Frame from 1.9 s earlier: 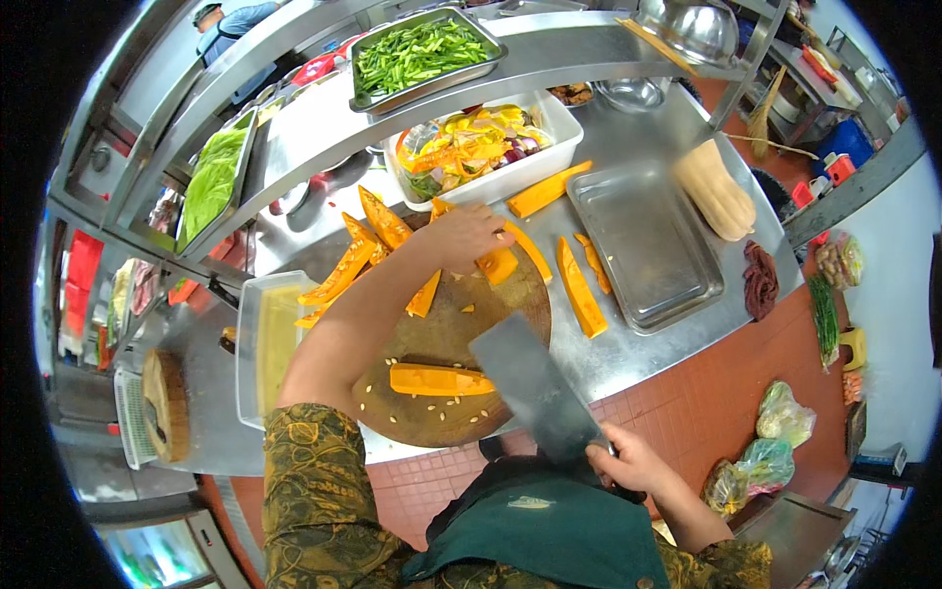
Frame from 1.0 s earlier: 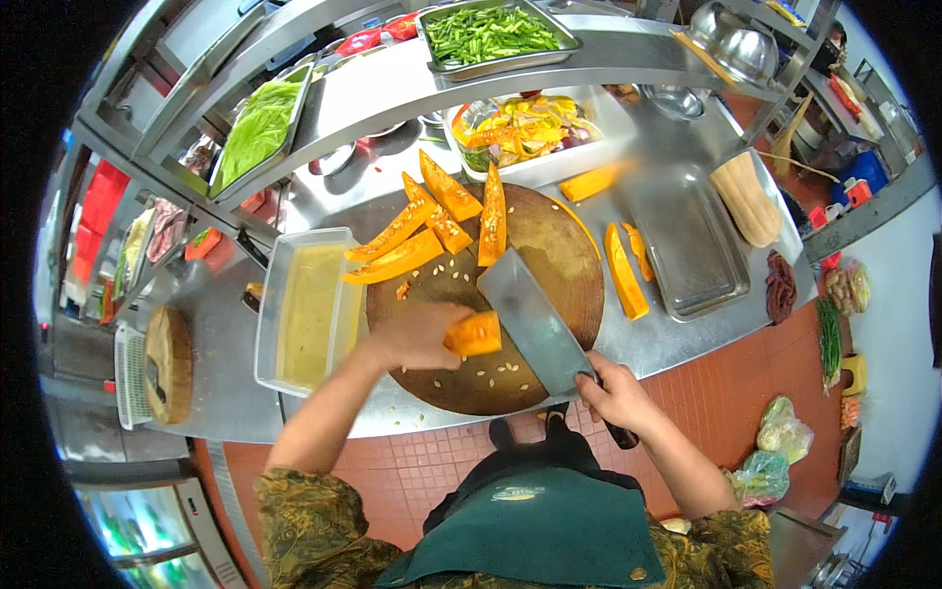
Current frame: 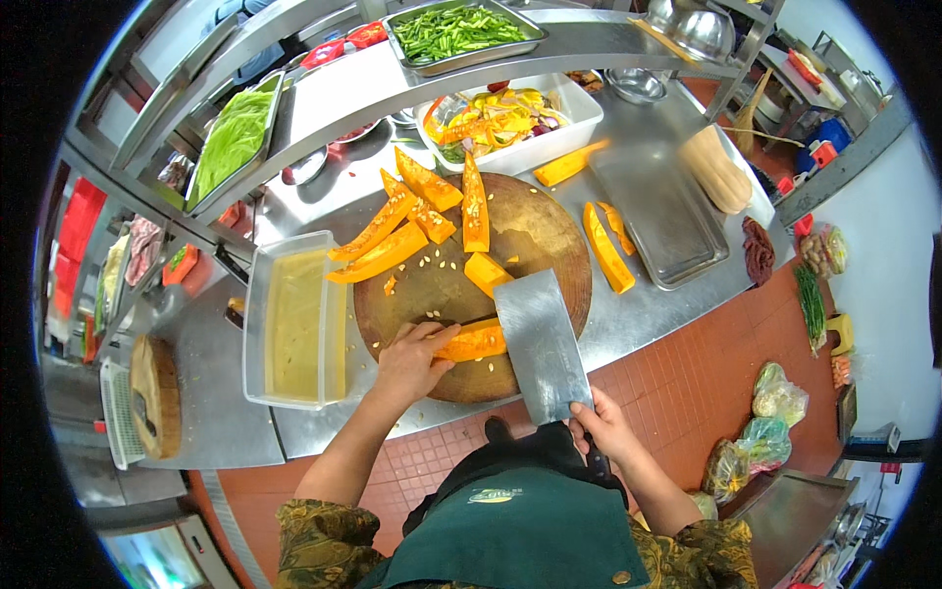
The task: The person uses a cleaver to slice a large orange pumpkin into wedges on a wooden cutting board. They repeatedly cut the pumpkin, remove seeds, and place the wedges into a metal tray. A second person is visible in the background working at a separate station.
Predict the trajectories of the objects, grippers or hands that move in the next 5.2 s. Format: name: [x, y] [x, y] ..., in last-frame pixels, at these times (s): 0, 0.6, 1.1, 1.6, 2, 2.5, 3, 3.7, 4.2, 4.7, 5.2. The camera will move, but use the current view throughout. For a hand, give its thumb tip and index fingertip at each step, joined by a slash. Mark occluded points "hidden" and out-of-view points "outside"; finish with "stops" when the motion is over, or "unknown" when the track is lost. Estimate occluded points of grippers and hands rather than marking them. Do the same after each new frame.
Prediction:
steel cleaver with black handle: [542, 346] [534, 340] [530, 352] [525, 347] [512, 349] [508, 345] [490, 343] [459, 328] [440, 330] [542, 311] [562, 365]
long orange pumpkin wedge: [465, 343] [465, 343] [464, 345] [462, 344] [460, 344] [447, 348] [445, 348] [445, 342] [450, 327] [459, 342] [465, 342]
left hand: [449, 365]/[456, 327] [451, 365]/[458, 328] [449, 366]/[458, 328] [447, 365]/[453, 328] [449, 363]/[453, 330] [418, 362]/[418, 344] [418, 361]/[416, 343] [413, 359]/[412, 342] [451, 348]/[438, 332] [461, 335]/[460, 337] [460, 341]/[459, 336]
right hand: [573, 406]/[569, 404] [564, 399]/[560, 399] [561, 414]/[556, 409] [556, 405]/[551, 405] [546, 404]/[540, 402] [541, 400]/[536, 398] [525, 395]/[523, 398] [492, 391]/[490, 389] [504, 389]/[501, 370] [575, 384]/[573, 380] [591, 432]/[588, 430]

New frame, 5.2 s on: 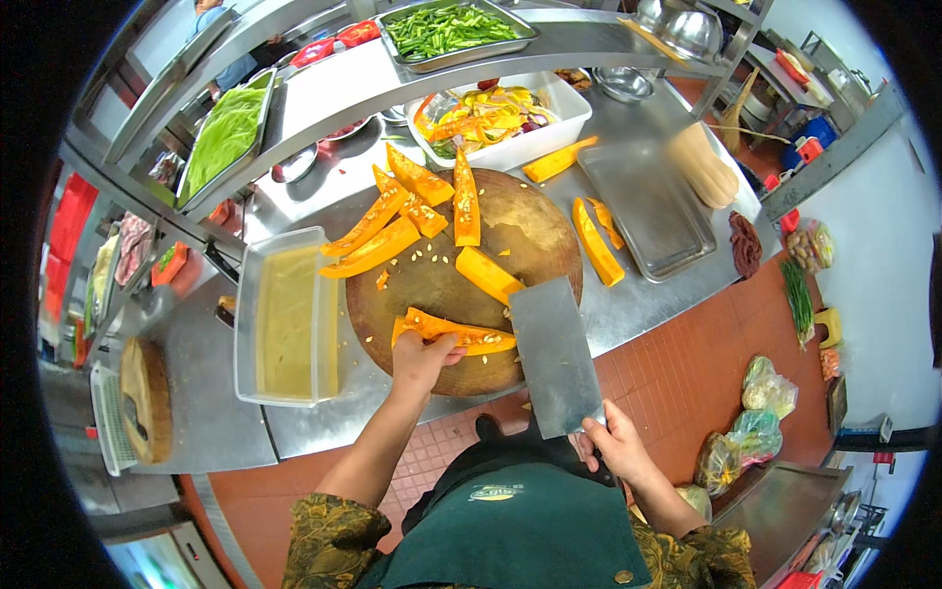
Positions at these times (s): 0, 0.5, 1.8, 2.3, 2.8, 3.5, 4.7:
steel cleaver with black handle: [555, 356] [544, 358] [524, 354] [511, 347] [500, 330] [627, 307] [629, 278]
smooth yellow-orange pumpkin wedge: [492, 277] [492, 277] [492, 277] [492, 277] [492, 277] [492, 277] [529, 247]
long orange pumpkin wedge: [458, 336] [456, 336] [443, 332] [439, 330] [444, 337] [444, 337] [525, 268]
strip of seedy pumpkin pulp: [442, 327] [443, 326] [457, 340] [451, 342] [416, 321] [543, 200] [543, 188]
left hand: [453, 334]/[452, 330] [454, 336]/[455, 331] [451, 341]/[455, 332] [452, 342]/[452, 332] [421, 325]/[424, 317] [557, 196]/[554, 202] [480, 292]/[493, 257]
right hand: [585, 421]/[583, 420] [569, 421]/[566, 418] [551, 415]/[550, 415] [534, 407]/[529, 403] [526, 396]/[523, 396] [631, 370]/[627, 363] [643, 329]/[639, 324]

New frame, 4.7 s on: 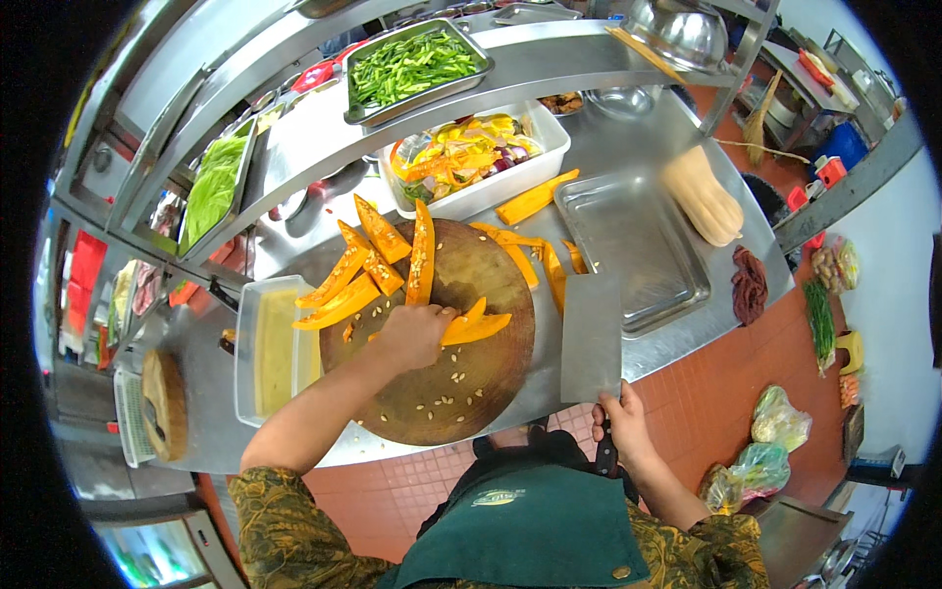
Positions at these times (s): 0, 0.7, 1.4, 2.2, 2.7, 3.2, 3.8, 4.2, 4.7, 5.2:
steel cleaver with black handle: [592, 337] [610, 339] [634, 322] [650, 324] [644, 339] [642, 340] [628, 328] [606, 310] [545, 321] [523, 360]
smooth yellow-orange pumpkin wedge: [462, 320] [432, 335] [578, 273] stops
long orange pumpkin wedge: [471, 331] [470, 319] [558, 326] stops
seedy orange pumpkin wedge: [421, 255] [421, 255] [421, 255] [421, 255] [421, 255] [421, 255] [421, 255] [424, 235] [428, 339] [446, 353]
strip of seedy pumpkin pulp: [508, 236] [508, 236] [534, 242] [495, 145] hidden hidden hidden hidden hidden hidden
small thin pumpkin scrap: [575, 258] [575, 258] [575, 258] [575, 258] [575, 258] [562, 258] [410, 137] hidden hidden hidden
left hand: [433, 348]/[448, 313] [464, 330]/[454, 284] [531, 250]/[528, 238] [499, 171]/[501, 150] [549, 255]/[549, 244] [550, 252]/[545, 246] [420, 149]/[408, 147] [430, 274]/[412, 249] [440, 350]/[395, 310] [430, 366]/[439, 338]
right hand: [601, 394]/[599, 387] [613, 394]/[611, 389] [636, 376]/[633, 372] [650, 375]/[646, 373] [643, 390]/[639, 388] [641, 390]/[639, 384] [636, 382]/[635, 378] [622, 366]/[618, 362] [575, 374]/[571, 375] [550, 415]/[544, 412]

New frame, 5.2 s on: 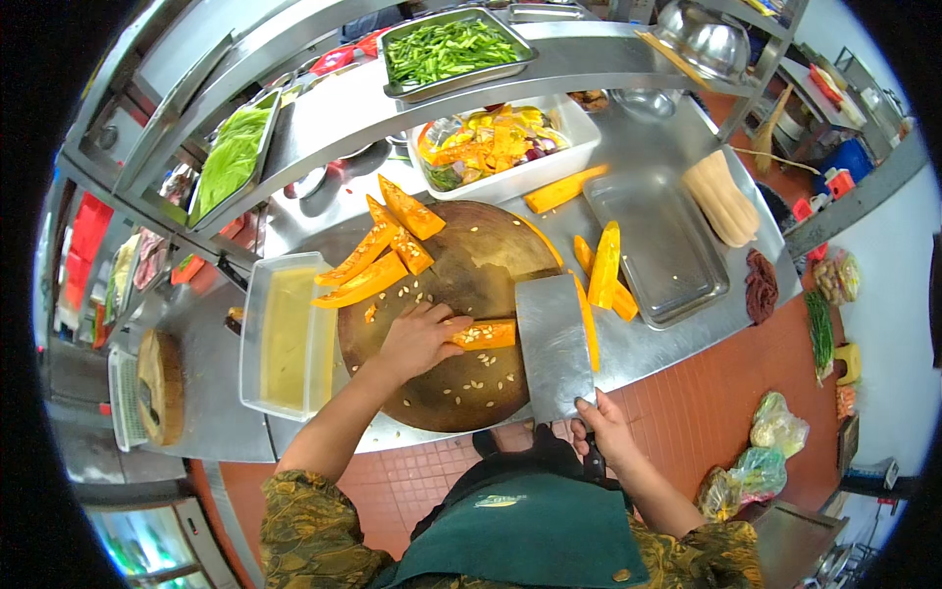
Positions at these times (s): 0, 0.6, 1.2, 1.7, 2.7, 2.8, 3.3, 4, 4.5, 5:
steel cleaver with black handle: [553, 346] [547, 356] [539, 346] [526, 349] [526, 346] [526, 346] [504, 344] [503, 343] [480, 342] [465, 339]
seedy orange pumpkin wedge: [477, 336] [475, 342] [473, 342] [471, 344] [446, 346] [446, 345] [443, 347] [442, 348] [440, 347] [450, 340]
left hand: [457, 350]/[468, 321] [458, 356]/[464, 327] [459, 357]/[467, 328] [459, 356]/[467, 328] [421, 364]/[417, 343] [420, 364]/[416, 343] [419, 362]/[416, 342] [424, 362]/[419, 345] stops
right hand: [580, 402]/[572, 399] [568, 413]/[561, 410] [566, 403]/[561, 402] [552, 402]/[548, 399] [559, 399]/[558, 401] [560, 398]/[558, 400] [539, 392]/[535, 393] [535, 393]/[535, 395] [508, 392]/[508, 396] [489, 398]/[496, 396]

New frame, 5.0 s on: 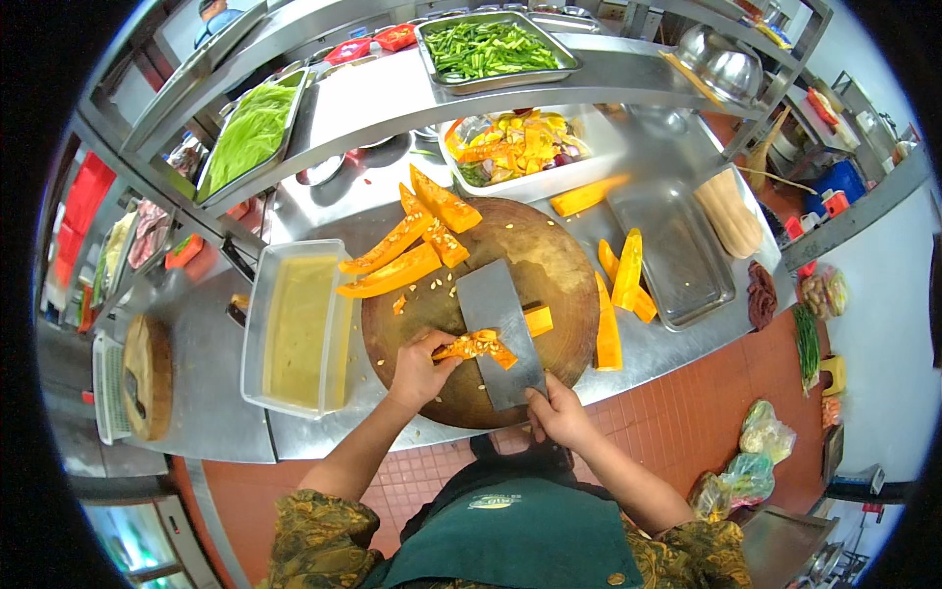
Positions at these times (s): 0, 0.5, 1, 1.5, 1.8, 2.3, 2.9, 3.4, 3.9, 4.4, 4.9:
steel cleaver with black handle: [500, 334] [479, 345] [554, 296] [602, 359] [597, 362] [587, 359] [569, 351] [559, 341] [537, 331] [552, 337] [553, 339]
seedy orange pumpkin wedge: [495, 333] [497, 323] [494, 317] [494, 325] [497, 326] [495, 326] [489, 325] [488, 326] [487, 326] [603, 232] [603, 232]
ragged strip of seedy pumpkin pulp: [478, 346] [481, 356] [523, 340] [511, 317] [512, 316] [517, 318] [518, 321] [515, 318] [497, 317] [518, 316] [468, 275]
left hand: [458, 359]/[452, 344] [482, 370]/[473, 342] [509, 360]/[505, 339] [513, 323]/[506, 323] [514, 322]/[507, 324] [514, 324]/[504, 324] [513, 325]/[503, 322] [514, 325]/[503, 322] [496, 321]/[487, 313] [524, 336]/[509, 303] [482, 290]/[471, 269]
right hand: [524, 393]/[529, 392] [534, 411]/[540, 393] [580, 375]/[584, 367] [620, 428]/[619, 426] [617, 434]/[617, 432] [605, 428]/[603, 424] [590, 413]/[585, 410] [585, 399]/[580, 395] [573, 408]/[583, 402] [579, 402]/[583, 399] [584, 400]/[585, 399]

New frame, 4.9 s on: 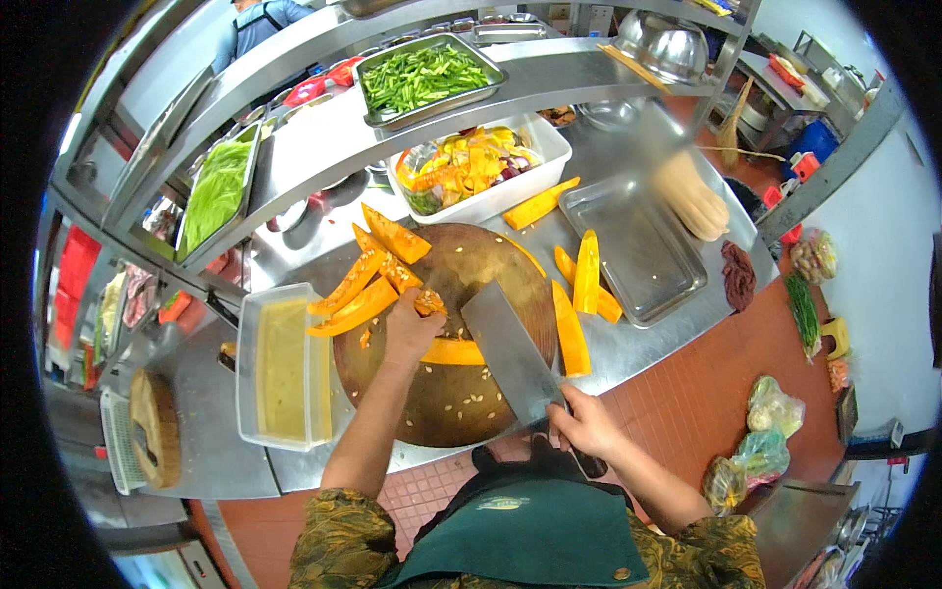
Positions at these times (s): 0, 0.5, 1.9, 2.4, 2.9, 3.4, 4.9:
steel cleaver with black handle: [512, 353] [539, 339] [601, 312] [523, 333] [555, 362] [513, 365] [496, 356]
curved orange pumpkin wedge: [356, 309] [356, 309] [374, 300] [362, 310] [420, 359] stops
ragged strip of seedy pumpkin pulp: [427, 302] [435, 170] hidden hidden hidden hidden hidden
left hand: [441, 314]/[430, 295] [446, 185]/[420, 145] [355, 285]/[347, 268] [330, 318]/[324, 321] [381, 374]/[378, 373] [398, 377]/[384, 367] [443, 368]/[437, 344]
right hand: [549, 410]/[552, 408] [582, 404]/[576, 398] [629, 371]/[627, 369] [570, 386]/[567, 385] [584, 417]/[579, 413] [548, 413]/[545, 416] [535, 399]/[531, 404]

